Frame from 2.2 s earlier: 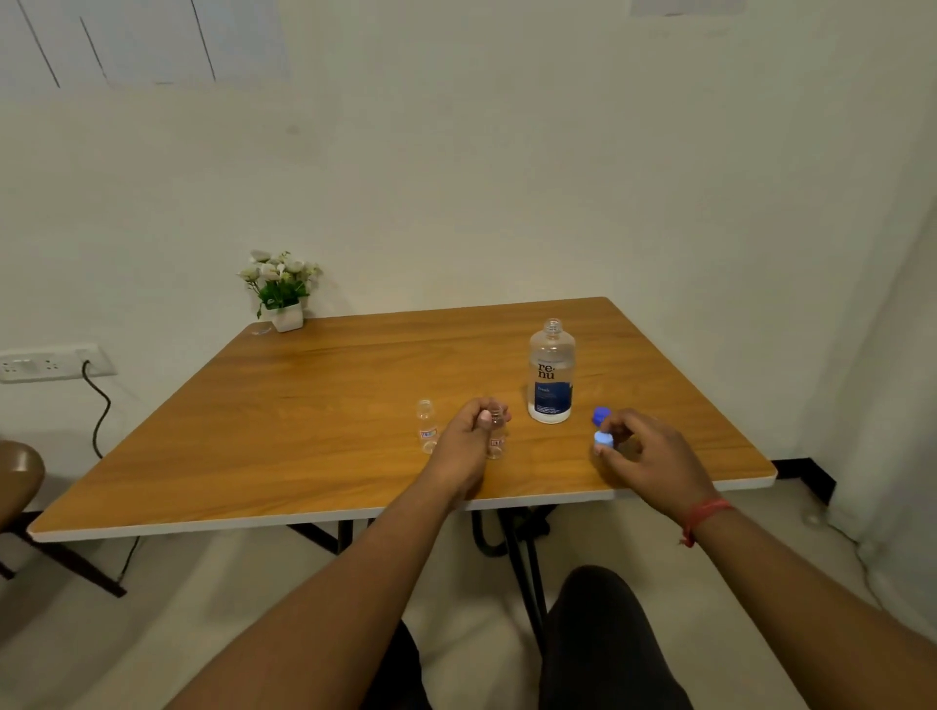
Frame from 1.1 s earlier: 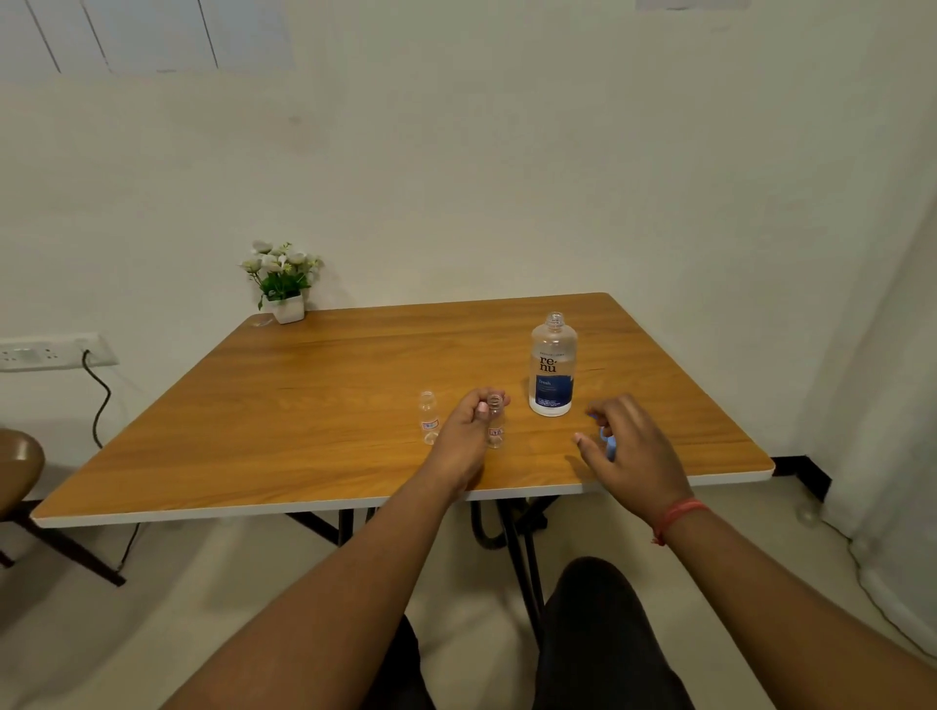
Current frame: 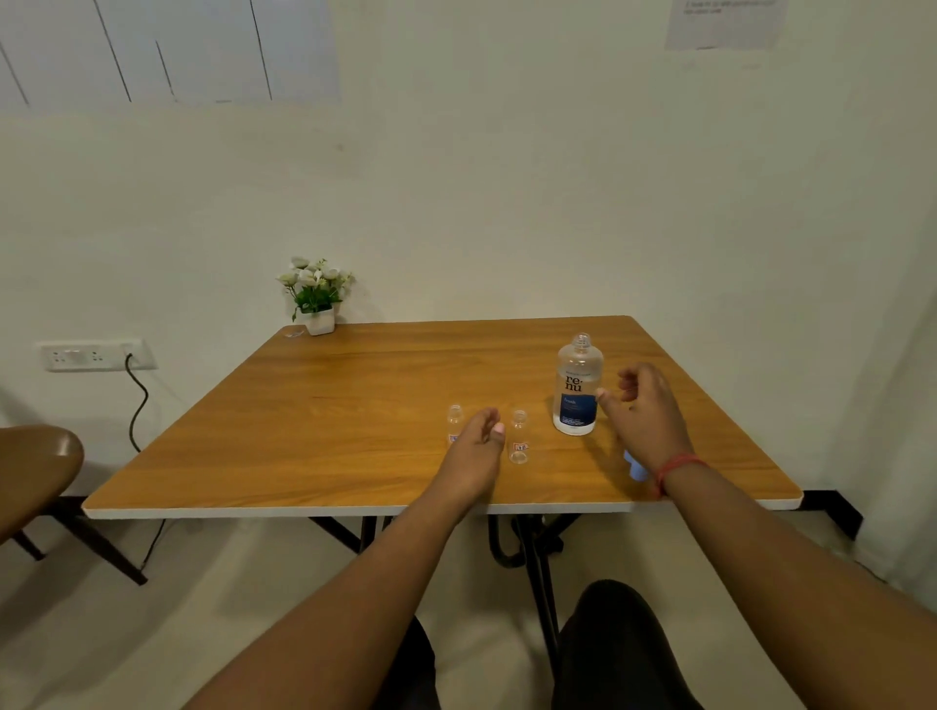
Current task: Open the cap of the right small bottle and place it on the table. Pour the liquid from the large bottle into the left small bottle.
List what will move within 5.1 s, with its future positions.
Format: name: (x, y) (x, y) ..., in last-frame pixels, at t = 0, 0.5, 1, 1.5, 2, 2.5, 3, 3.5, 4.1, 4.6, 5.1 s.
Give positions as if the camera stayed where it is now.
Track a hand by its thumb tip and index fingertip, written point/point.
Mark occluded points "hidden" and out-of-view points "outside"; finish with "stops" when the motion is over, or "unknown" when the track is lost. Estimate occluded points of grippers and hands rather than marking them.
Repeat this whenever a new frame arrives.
large Renu solution bottle: (577, 386) (577, 386) (576, 384) (576, 385) (573, 335) (577, 261) (565, 229) (560, 233) (556, 248) (560, 252) (562, 256)
small clear bottle: (518, 436) (518, 436) (519, 439) (517, 438) (519, 396) (486, 284) (487, 251) (472, 253) (476, 269) (478, 273) (482, 282)
left hand: (499, 421)/(494, 403) (514, 418)/(524, 407) (513, 424)/(523, 415) (511, 424)/(520, 415) (509, 376)/(523, 373) (474, 251)/(499, 254) (472, 214)/(498, 215) (460, 213)/(489, 215) (467, 228)/(496, 230) (472, 236)/(500, 238) (478, 243)/(506, 249)
right hand: (601, 388)/(618, 374) (585, 366)/(590, 344) (575, 367)/(576, 348) (572, 371)/(572, 349) (564, 314)/(570, 289) (554, 233)/(560, 185) (525, 218)/(524, 152) (519, 230)/(512, 159) (518, 255)/(505, 183) (524, 261)/(508, 193) (531, 271)/(509, 205)

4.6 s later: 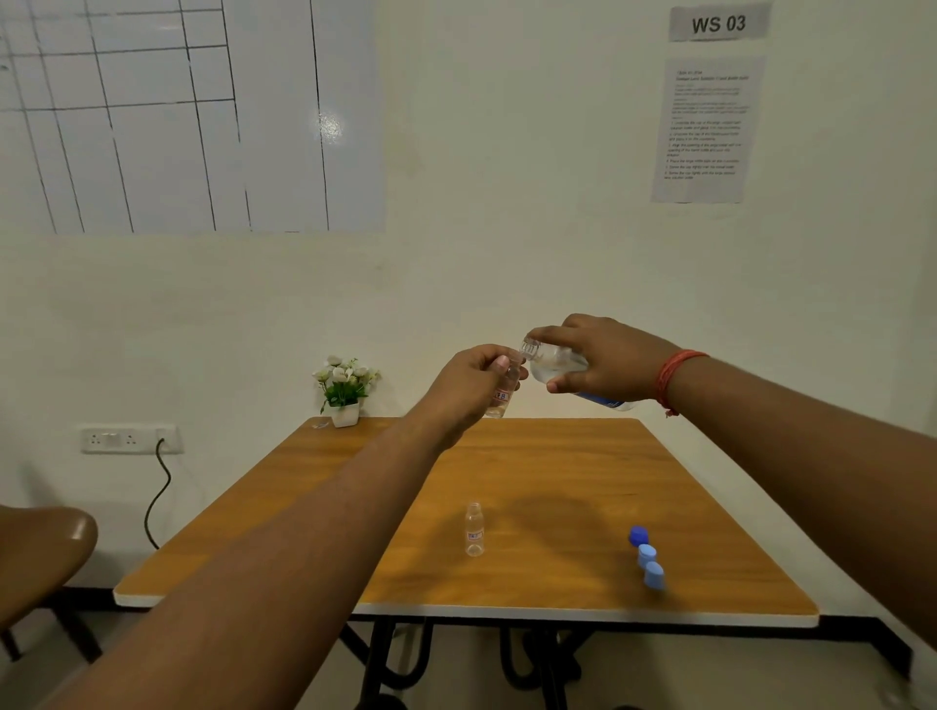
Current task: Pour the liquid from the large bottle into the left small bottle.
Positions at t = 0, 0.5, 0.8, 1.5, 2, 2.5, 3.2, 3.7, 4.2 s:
large Renu solution bottle: (571, 373) (572, 377) (572, 377) (570, 384) (569, 387) (569, 387) (570, 391) stops
small clear bottle: (504, 388) (506, 395) (504, 396) (503, 404) (501, 408) (502, 412) (503, 415) (503, 417) (505, 422)
left hand: (498, 357)/(521, 359) (503, 363)/(526, 368) (501, 365)/(524, 371) (500, 373)/(523, 378) (501, 378)/(524, 383) (502, 379)/(523, 385) (504, 384)/(525, 389) stops
right hand: (541, 379)/(527, 324) (547, 386)/(528, 333) (546, 386)/(527, 334) (545, 395)/(523, 342) (546, 399)/(524, 347) (548, 400)/(523, 350) (551, 404)/(525, 353) stops

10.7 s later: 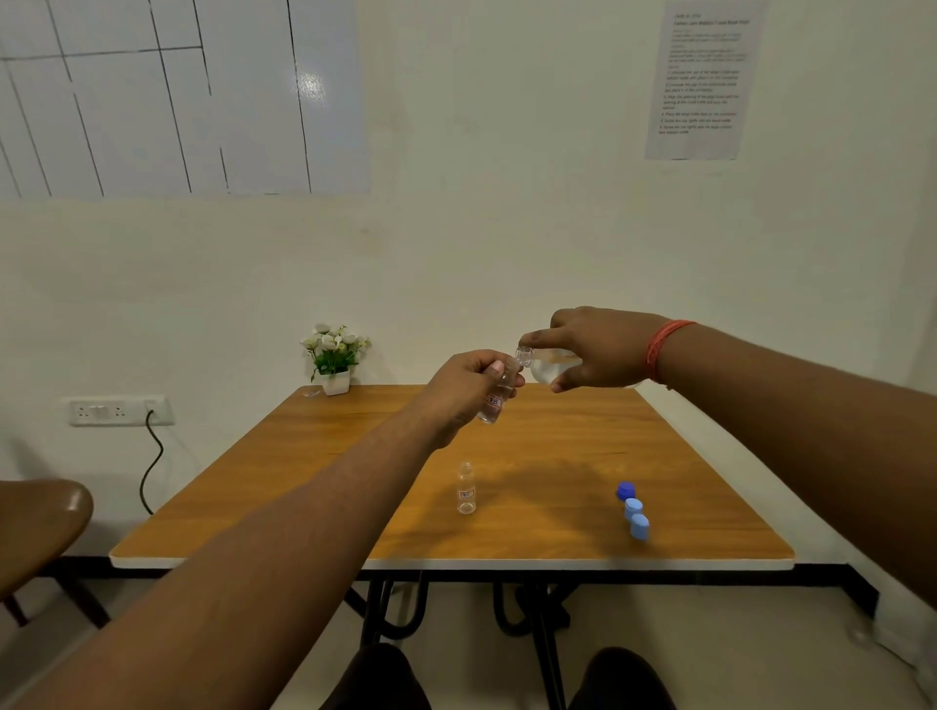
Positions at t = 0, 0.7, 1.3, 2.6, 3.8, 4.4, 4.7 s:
large Renu solution bottle: (562, 365) (561, 367) (561, 367) (571, 420) (514, 432) stops
small clear bottle: (498, 392) (497, 395) (497, 395) (521, 444) (532, 486) stops
left hand: (497, 362)/(518, 367) (496, 365)/(517, 370) (496, 365)/(517, 370) (511, 424)/(530, 419) (524, 472)/(538, 470) (521, 471)/(536, 456) (511, 480)/(519, 461)
right hand: (547, 381)/(515, 332) (546, 383)/(514, 333) (545, 383)/(512, 335) (553, 404)/(556, 367) (514, 422)/(509, 390) (527, 418)/(534, 386) (534, 415)/(545, 386)

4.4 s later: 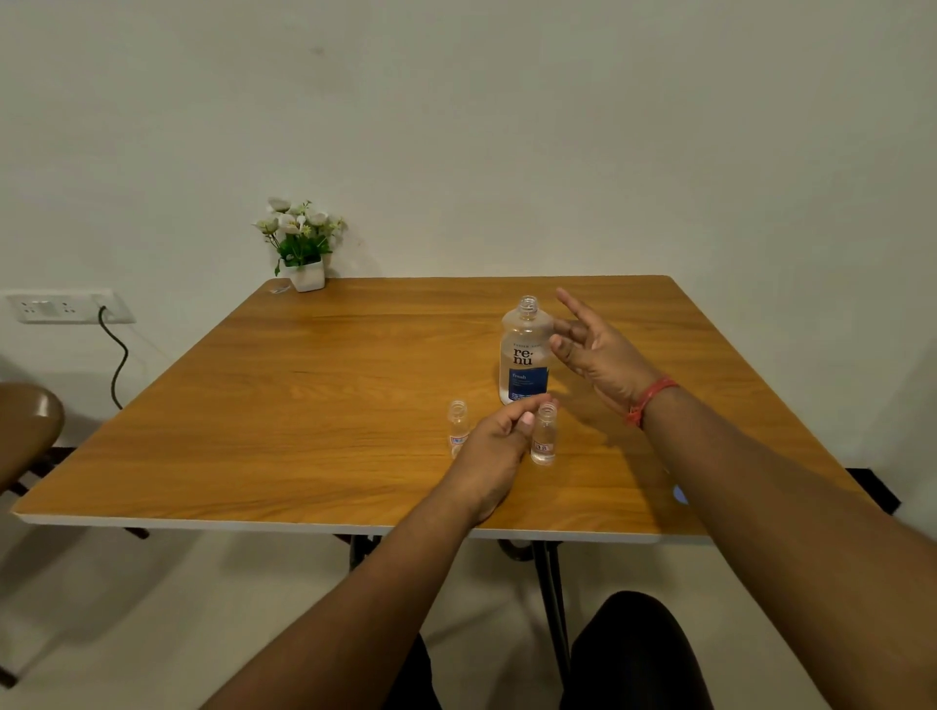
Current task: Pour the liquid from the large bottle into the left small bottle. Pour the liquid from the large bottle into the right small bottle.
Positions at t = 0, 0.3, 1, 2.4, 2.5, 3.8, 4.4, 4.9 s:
large Renu solution bottle: (524, 353) (524, 353) (524, 353) (530, 361) (532, 360) (619, 271) (614, 300) (611, 304)
small clear bottle: (458, 430) (458, 430) (458, 430) (457, 429) (458, 426) (502, 301) (495, 329) (493, 332)
left hand: (533, 415)/(554, 396) (519, 426)/(530, 400) (410, 423)/(420, 403) (452, 419)/(463, 402) (456, 416)/(465, 400) (507, 266)/(524, 258) (505, 301)/(524, 293) (505, 301)/(522, 294)
right hand: (546, 345)/(557, 294) (556, 342)/(572, 296) (565, 337)/(569, 324) (520, 341)/(520, 306) (523, 340)/(521, 305) (600, 199)/(591, 171) (550, 316)/(540, 218) (544, 327)/(521, 228)

